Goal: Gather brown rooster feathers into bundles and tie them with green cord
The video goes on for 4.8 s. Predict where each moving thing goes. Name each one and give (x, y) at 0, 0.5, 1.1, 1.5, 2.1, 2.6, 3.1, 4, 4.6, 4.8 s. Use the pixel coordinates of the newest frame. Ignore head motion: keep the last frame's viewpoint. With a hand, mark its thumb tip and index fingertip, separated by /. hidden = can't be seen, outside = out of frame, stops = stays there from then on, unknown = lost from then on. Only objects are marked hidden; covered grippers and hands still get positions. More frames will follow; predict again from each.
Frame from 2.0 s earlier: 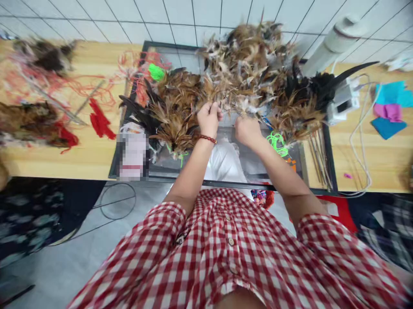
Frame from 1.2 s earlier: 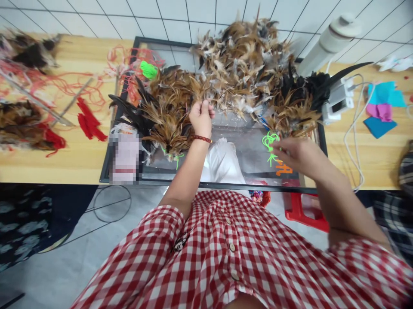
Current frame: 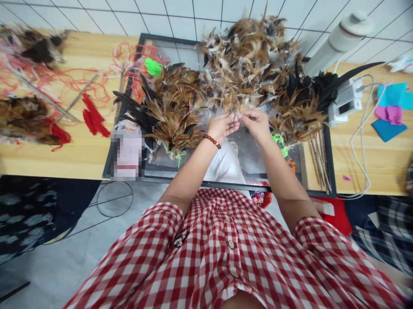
small bunch of brown rooster feathers: (229, 105) (235, 106) (232, 105) (234, 104) (249, 108) (236, 103) (233, 103) (225, 102) (229, 101) (213, 96)
left hand: (237, 113)/(235, 117) (241, 117)/(239, 121) (240, 113)/(238, 116) (243, 112)/(240, 117) (249, 120)/(245, 126) (241, 114)/(240, 118) (237, 113)/(239, 115) (234, 109)/(235, 111) (233, 110)/(233, 111) (221, 103)/(224, 104)
right hand: (235, 114)/(240, 120) (238, 113)/(247, 122) (230, 122)/(239, 95) (230, 121)/(239, 96) (243, 114)/(247, 120) (232, 125)/(237, 108) (231, 120)/(237, 102) (244, 106)/(244, 116) (233, 116)/(230, 112) (240, 115)/(242, 110)

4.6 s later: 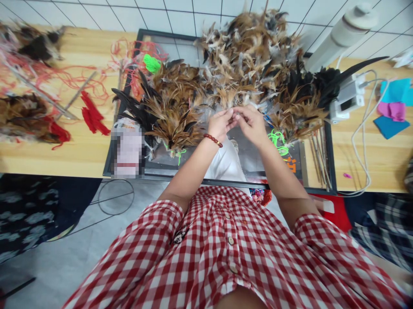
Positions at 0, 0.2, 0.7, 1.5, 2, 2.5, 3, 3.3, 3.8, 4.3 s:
small bunch of brown rooster feathers: (228, 98) (212, 93) (210, 93) (221, 95) (234, 102) (220, 94) (224, 95) (224, 91) (239, 99) (245, 103)
left hand: (233, 107)/(233, 109) (221, 101)/(224, 101) (217, 98)/(220, 98) (229, 105)/(230, 108) (239, 117)/(239, 120) (227, 105)/(229, 107) (234, 107)/(233, 110) (232, 103)/(233, 107) (237, 112)/(236, 116) (237, 117)/(236, 122)
right hand: (233, 113)/(230, 109) (240, 112)/(242, 107) (240, 111)/(243, 111) (247, 110)/(242, 110) (242, 114)/(240, 114) (237, 123)/(239, 124) (245, 109)/(252, 114) (238, 126)/(245, 126) (236, 118)/(244, 118) (237, 113)/(241, 115)

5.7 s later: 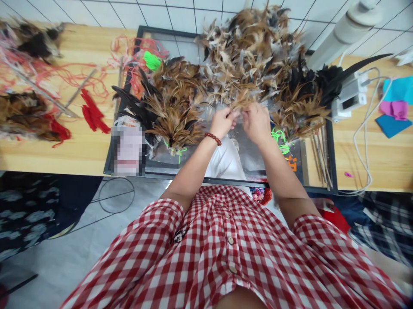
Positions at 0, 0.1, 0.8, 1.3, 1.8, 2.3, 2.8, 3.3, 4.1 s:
small bunch of brown rooster feathers: (243, 100) (233, 96) (229, 96) (229, 93) (228, 93) (230, 93) (238, 99) (229, 96) (236, 99)
left hand: (237, 113)/(236, 117) (234, 107)/(233, 111) (233, 107)/(234, 109) (233, 105)/(233, 106) (236, 105)/(234, 106) (234, 108)/(235, 108) (239, 115)/(240, 117) (236, 110)/(235, 115) (241, 116)/(242, 117)
right hand: (244, 112)/(242, 111) (250, 111)/(248, 110) (246, 102)/(248, 109) (241, 109)/(246, 106) (244, 107)/(250, 107) (234, 113)/(240, 108) (245, 115)/(241, 117) (253, 112)/(253, 113) (239, 108)/(243, 114)

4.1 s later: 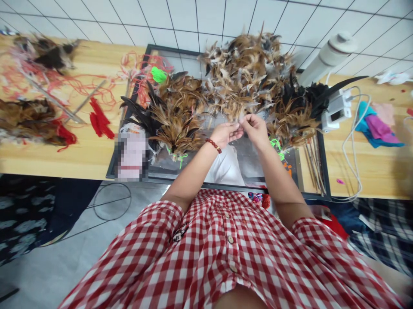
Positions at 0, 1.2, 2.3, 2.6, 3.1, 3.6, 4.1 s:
small bunch of brown rooster feathers: (235, 110) (239, 114) (231, 110) (224, 108) (216, 104) (226, 106) (245, 115)
left hand: (239, 125)/(240, 127) (246, 127)/(244, 131) (237, 119)/(238, 121) (231, 116)/(234, 118) (226, 109)/(229, 112) (235, 116)/(234, 119) (245, 126)/(241, 130)
right hand: (237, 119)/(241, 124) (238, 122)/(243, 126) (234, 124)/(239, 129) (244, 127)/(244, 125) (243, 114)/(246, 118) (248, 112)/(253, 116) (246, 112)/(247, 117)

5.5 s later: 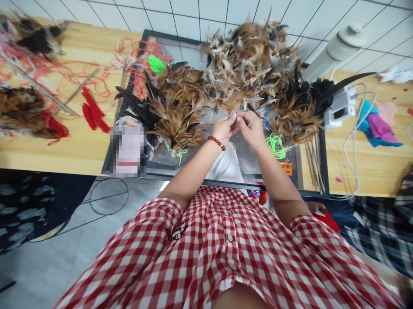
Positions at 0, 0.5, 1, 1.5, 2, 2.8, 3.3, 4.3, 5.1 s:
small bunch of brown rooster feathers: (232, 103) (217, 96) (231, 102) (235, 100) (225, 95) (227, 96) (238, 102) (219, 92) (231, 100)
left hand: (236, 113)/(236, 116) (222, 105)/(224, 108) (238, 112)/(236, 116) (234, 111)/(235, 116) (226, 108)/(229, 110) (233, 105)/(231, 109) (235, 114)/(235, 117) (225, 97)/(224, 107) (234, 108)/(232, 116)
right hand: (236, 116)/(234, 118) (240, 120)/(241, 122) (240, 112)/(243, 117) (242, 111)/(245, 112) (242, 113)/(245, 115) (236, 121)/(242, 117) (244, 117)/(240, 118) (237, 118)/(237, 116) (235, 112)/(234, 117)

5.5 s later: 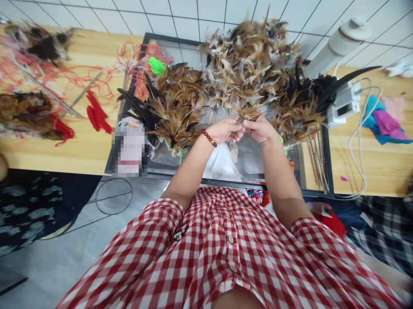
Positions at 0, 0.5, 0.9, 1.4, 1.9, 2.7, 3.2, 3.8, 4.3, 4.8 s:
small bunch of brown rooster feathers: (248, 114) (249, 110) (253, 111) (250, 112) (239, 113) (244, 116) (238, 116) (232, 113) (235, 123) (235, 115)
left hand: (248, 126)/(243, 130) (242, 122)/(242, 127) (241, 115)/(240, 121) (236, 103)/(240, 107) (243, 106)/(238, 117) (250, 107)/(243, 120) (247, 104)/(239, 119) (240, 100)/(236, 115) (238, 107)/(240, 109) (237, 105)/(238, 115)
right hand: (242, 123)/(242, 124) (240, 117)/(242, 120) (240, 112)/(247, 114) (237, 110)/(239, 113) (242, 114)/(232, 103) (242, 109)/(241, 111) (249, 102)/(247, 108) (250, 121)/(250, 122) (235, 118)/(231, 115) (239, 115)/(238, 110)

